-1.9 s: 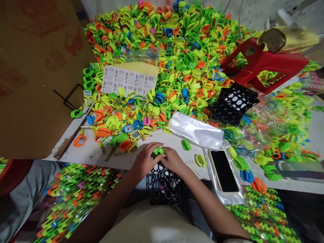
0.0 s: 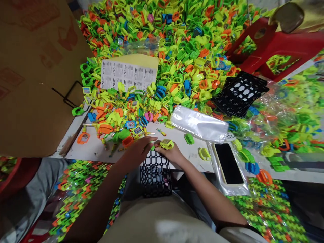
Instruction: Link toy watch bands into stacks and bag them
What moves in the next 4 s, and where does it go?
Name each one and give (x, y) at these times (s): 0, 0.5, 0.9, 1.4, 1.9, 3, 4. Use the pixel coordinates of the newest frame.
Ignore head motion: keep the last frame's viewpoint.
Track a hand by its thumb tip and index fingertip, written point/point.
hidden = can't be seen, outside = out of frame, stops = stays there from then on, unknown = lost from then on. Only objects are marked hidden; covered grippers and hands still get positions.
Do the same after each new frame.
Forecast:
black plastic grid tray: (155, 173) (157, 175) (159, 173) (160, 173) (161, 171) (160, 174) (163, 174)
yellow toy watch band: (167, 144) (157, 147) (155, 145) (154, 145) (155, 146) (159, 148) (159, 148)
orange toy watch band: (154, 117) (154, 117) (155, 117) (162, 143) (180, 138) (163, 149) (167, 145)
blue toy watch band: (143, 122) (143, 122) (143, 122) (143, 122) (143, 122) (143, 122) (180, 144)
left hand: (153, 144)/(158, 139) (160, 150)/(162, 139) (159, 147)/(158, 140) (158, 148)/(157, 140) (160, 148)/(159, 141) (167, 149)/(165, 141) (166, 150)/(165, 138)
right hand: (156, 148)/(155, 146) (158, 151)/(155, 154) (159, 117)/(156, 113) (168, 144)/(163, 139) (168, 142)/(168, 142) (155, 128)/(150, 128) (168, 147)/(166, 148)

